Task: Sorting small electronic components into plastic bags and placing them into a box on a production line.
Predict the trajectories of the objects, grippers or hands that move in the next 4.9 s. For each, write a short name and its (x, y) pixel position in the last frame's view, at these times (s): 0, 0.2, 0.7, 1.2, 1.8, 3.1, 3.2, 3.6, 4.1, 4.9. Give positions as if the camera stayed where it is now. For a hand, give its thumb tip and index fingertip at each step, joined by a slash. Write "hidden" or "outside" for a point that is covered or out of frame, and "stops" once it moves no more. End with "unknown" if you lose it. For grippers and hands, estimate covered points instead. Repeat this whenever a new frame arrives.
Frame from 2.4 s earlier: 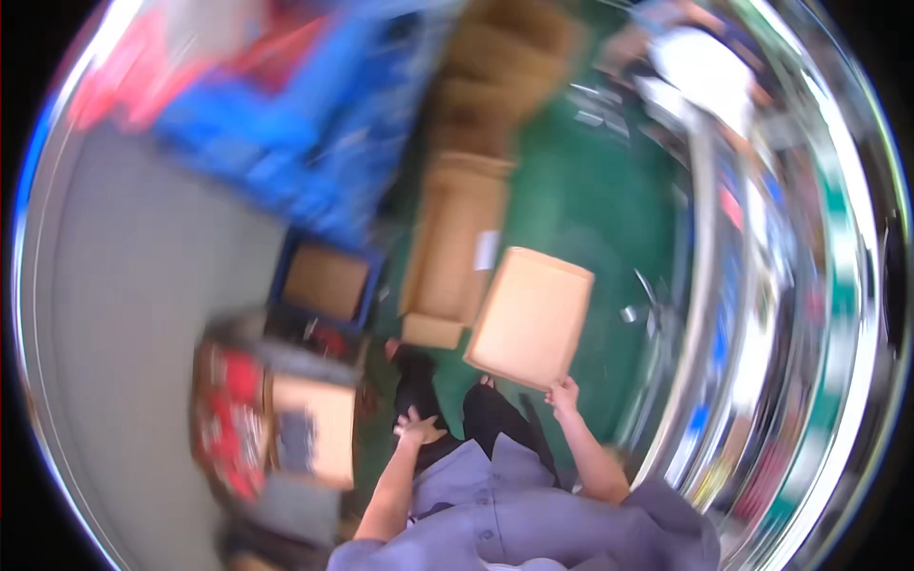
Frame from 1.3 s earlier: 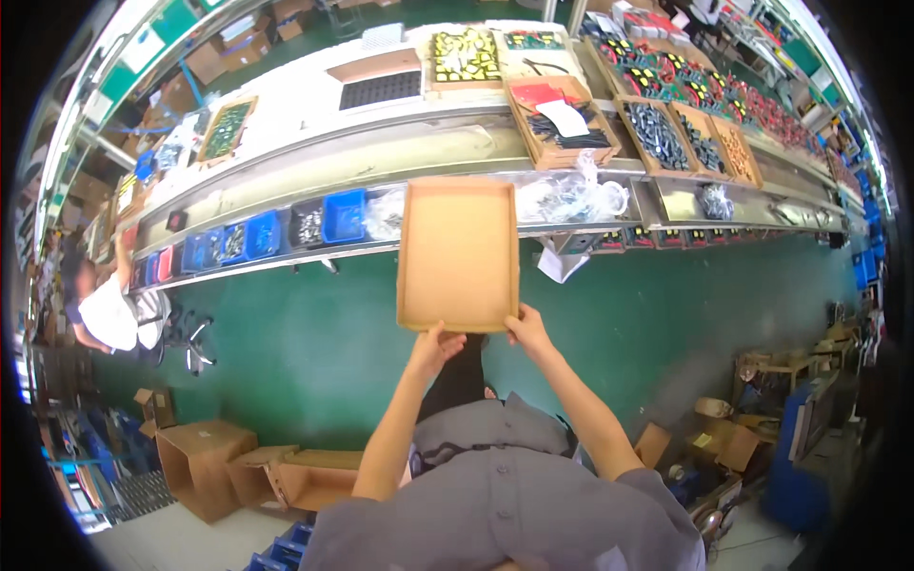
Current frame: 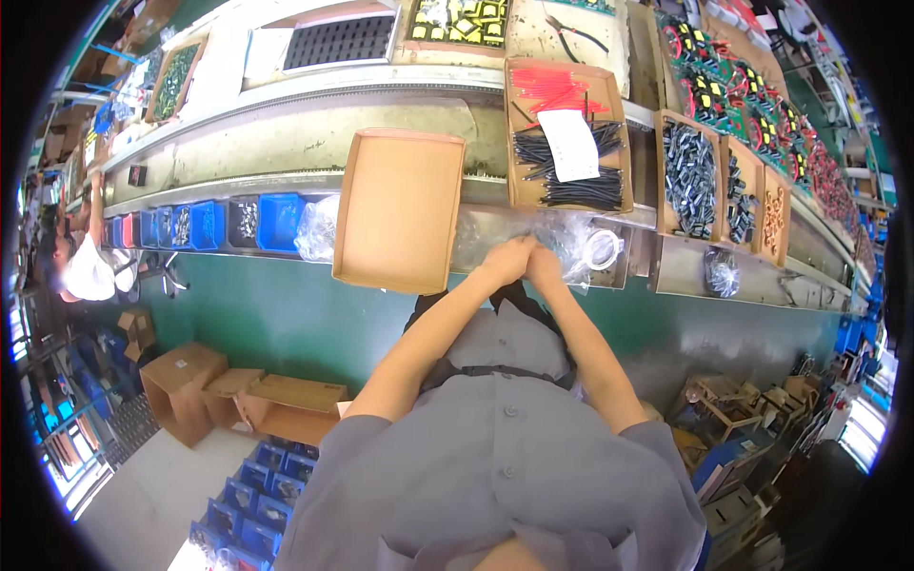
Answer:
clear plastic bag of components: (550, 243) (535, 239) (530, 240) (545, 241) hidden (644, 248) (656, 255) (668, 263) (646, 258) (608, 252)
left hand: (525, 251)/(529, 250) (510, 251)/(512, 246) (498, 261)/(498, 253) (507, 270)/(508, 262) (531, 226)/(530, 216) (277, 258)/(287, 256) (283, 246)/(292, 244) (308, 225)/(319, 221) (321, 225)/(332, 217) unknown
right hand: (521, 255)/(523, 246) (529, 254)/(529, 241) (529, 245)/(524, 234) (520, 240)/(525, 231) (537, 192)/(540, 188) (598, 255)/(602, 257) (595, 278)/(598, 281) (584, 322)/(587, 324) (567, 303)/(569, 306) (551, 250)/(554, 252)

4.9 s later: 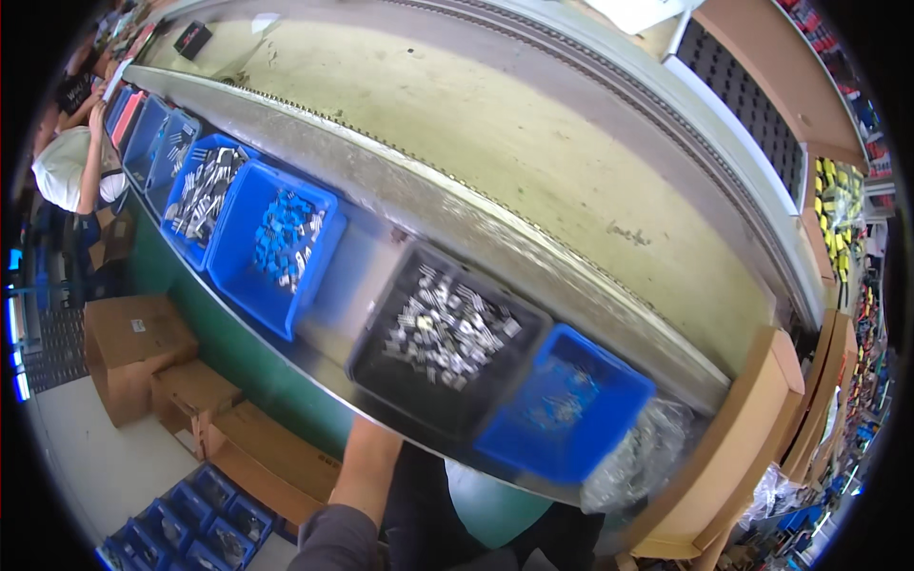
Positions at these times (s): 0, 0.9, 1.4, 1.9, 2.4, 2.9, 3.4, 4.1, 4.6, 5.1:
clear plastic bag of components: (771, 495) (749, 482) stops
small black diode with wire leads: hidden hidden hidden (739, 471) (746, 507) (729, 543) (730, 544) (735, 556) (738, 548) (742, 541)
right hand: (714, 464)/(713, 466) (722, 473)/(725, 468) (727, 468)/(730, 464) (739, 475)/(744, 469) (740, 504)/(757, 502) (724, 536)/(733, 529) (740, 534)/(739, 528) (755, 549)/(745, 542) (727, 554)/(741, 542) (730, 550)/(743, 534)

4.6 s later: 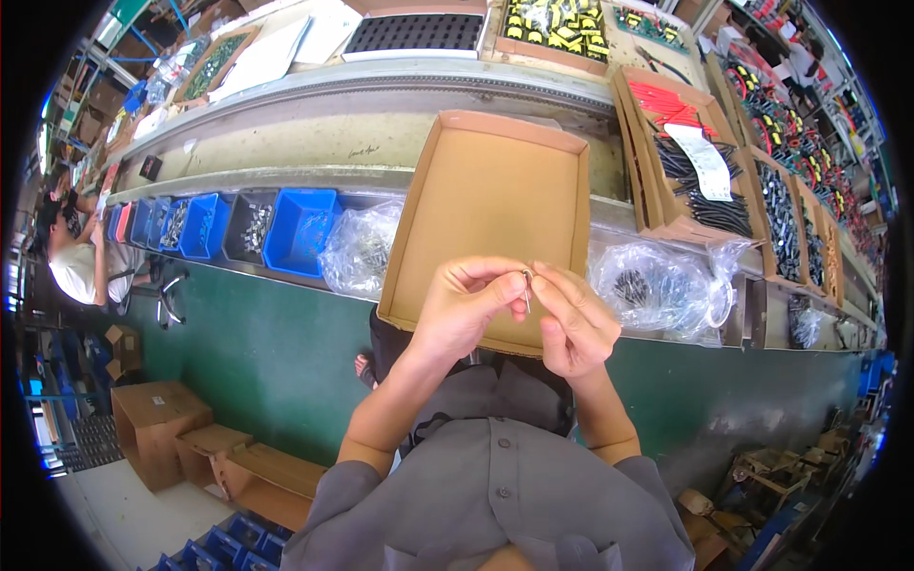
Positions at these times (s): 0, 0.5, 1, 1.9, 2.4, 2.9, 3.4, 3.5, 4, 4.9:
small black diode with wire leads: (528, 283) (532, 274) (512, 262) (475, 250) (482, 252) stops
small black diode with wire leads: hidden hidden hidden hidden hidden (641, 285) (545, 322) (542, 322) (535, 319) (521, 279)
left hand: (514, 279)/(527, 270) (516, 273)/(529, 266) (492, 265)/(491, 259) (450, 259)/(454, 243) (432, 264)/(437, 247) (463, 282)/(472, 270) (535, 323)/(540, 322) (533, 326)/(537, 324) (528, 333)/(529, 333) (511, 276)/(520, 275)
right hand: (543, 310)/(539, 279) (550, 306)/(542, 272) (684, 289)/(682, 277) (636, 303)/(637, 297) (635, 301)/(638, 297) (649, 297)/(648, 288) (555, 328)/(554, 309) (551, 327)/(551, 302) (542, 323)/(535, 295) (558, 292)/(539, 281)

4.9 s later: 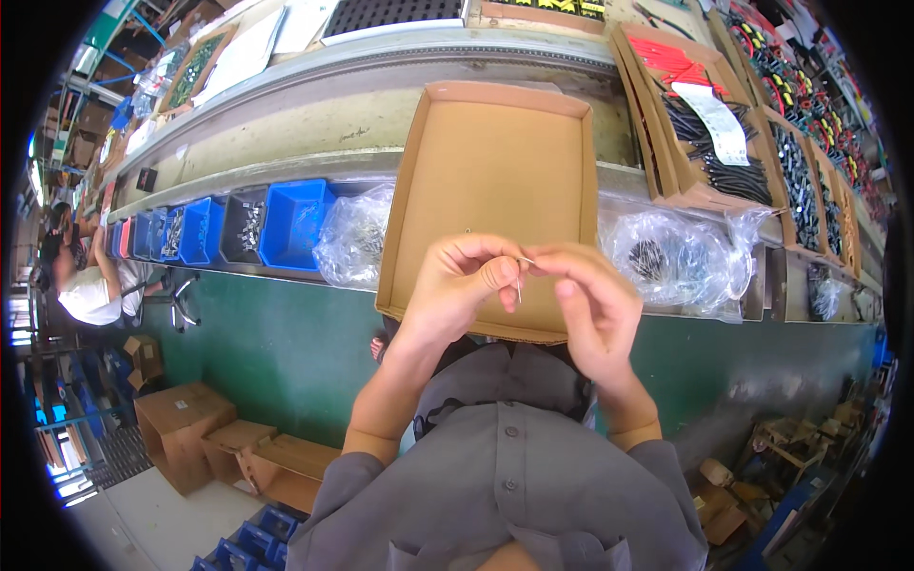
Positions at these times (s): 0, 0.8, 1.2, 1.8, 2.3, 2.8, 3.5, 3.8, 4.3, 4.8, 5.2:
small black diode with wire leads: (521, 267) (530, 267) (483, 243) (475, 239) (469, 235) stops
small black diode with wire leads: hidden hidden hidden (645, 251) (575, 331) (555, 310) (550, 293) (552, 286) (548, 279) (500, 249) (505, 244)
left hand: (511, 261)/(522, 258) (514, 254)/(523, 251) (471, 247)/(463, 239) (480, 253)/(482, 242) (568, 322)/(574, 322) (554, 321)/(554, 322) (542, 285)/(552, 286) (541, 275)/(552, 274) (540, 266)/(547, 266) (482, 249)/(478, 242) (470, 253)/(471, 242)
right hand: (564, 278)/(543, 265) (595, 283)/(588, 253) (683, 261)/(681, 255) (649, 250)/(651, 247) (586, 321)/(580, 310) (567, 297)/(560, 292) (573, 324)/(562, 288) (569, 327)/(558, 281) (614, 306)/(598, 267) (670, 257)/(672, 254) (649, 257)/(651, 256)

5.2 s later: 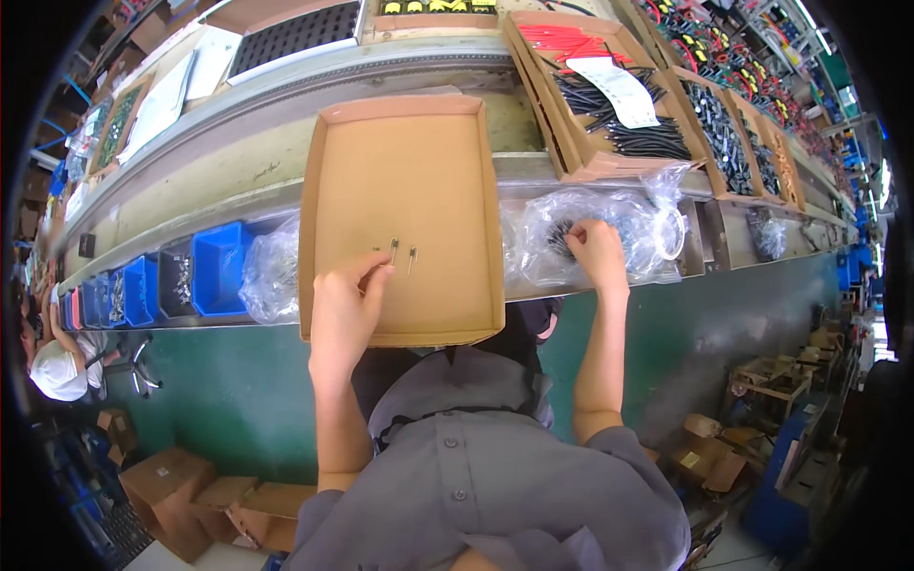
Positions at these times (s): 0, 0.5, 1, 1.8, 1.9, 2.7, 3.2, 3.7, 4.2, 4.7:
small black diode with wire leads: (571, 233) (566, 242) (483, 291) (453, 284) (455, 285) (458, 275) (456, 275) (399, 260) stops
small black diode with wire leads: hidden hidden hidden hidden hidden hidden hidden (582, 233) (587, 259) (473, 309)
left hand: (382, 268)/(382, 257) (407, 278)/(415, 269) (471, 290)/(480, 286) (441, 283)/(457, 276) (441, 284)/(459, 279) (445, 281)/(455, 265) (442, 272)/(448, 269) (395, 265)/(389, 261) (417, 280)/(425, 274) (461, 305)/(469, 300)
right hand: (573, 236)/(575, 235) (571, 226)/(570, 228) (484, 275)/(483, 270) (513, 279)/(464, 265) (507, 297)/(468, 267) (487, 323)/(462, 279) (599, 274)/(555, 233) (586, 235)/(588, 233) (588, 267)/(589, 269) (475, 321)/(480, 311)

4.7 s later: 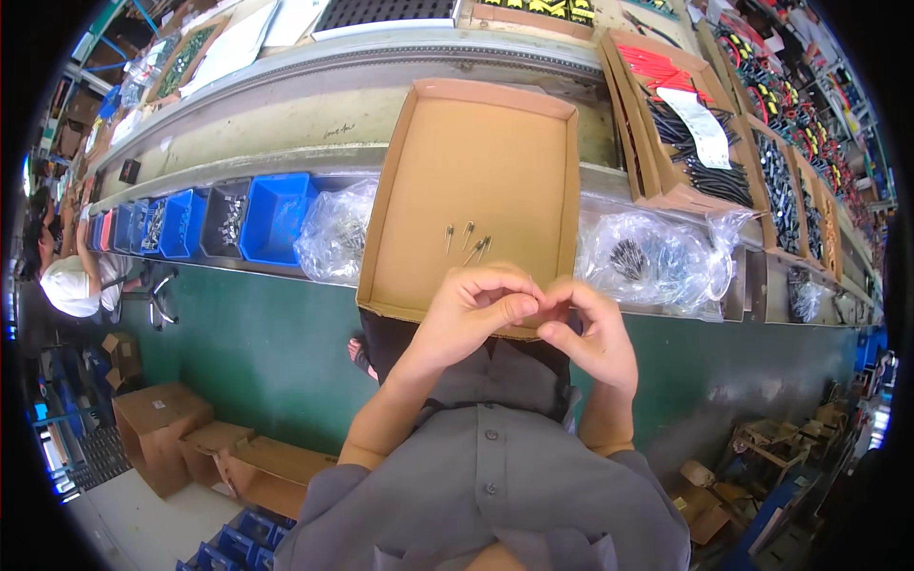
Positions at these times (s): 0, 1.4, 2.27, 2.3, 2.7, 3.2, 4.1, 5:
small black diode with wire leads: (543, 307) (526, 284) (514, 273) (513, 272) (481, 241) (475, 239) (475, 239) hidden
small black diode with wire leads: hidden hidden hidden hidden hidden hidden (610, 248) (517, 265)
left hand: (535, 301)/(541, 297) (510, 277)/(526, 274) (509, 258)/(515, 262) (508, 256)/(510, 260) (469, 243)/(461, 238) (412, 224)/(414, 223) (418, 227)/(427, 229) (505, 263)/(518, 257)
right hand: (541, 319)/(546, 310) (552, 314)/(537, 282) (637, 284)/(614, 252) (655, 280)/(635, 250) (672, 263)/(668, 256) (630, 239)/(632, 239) (612, 252)/(608, 229) (552, 293)/(557, 266)

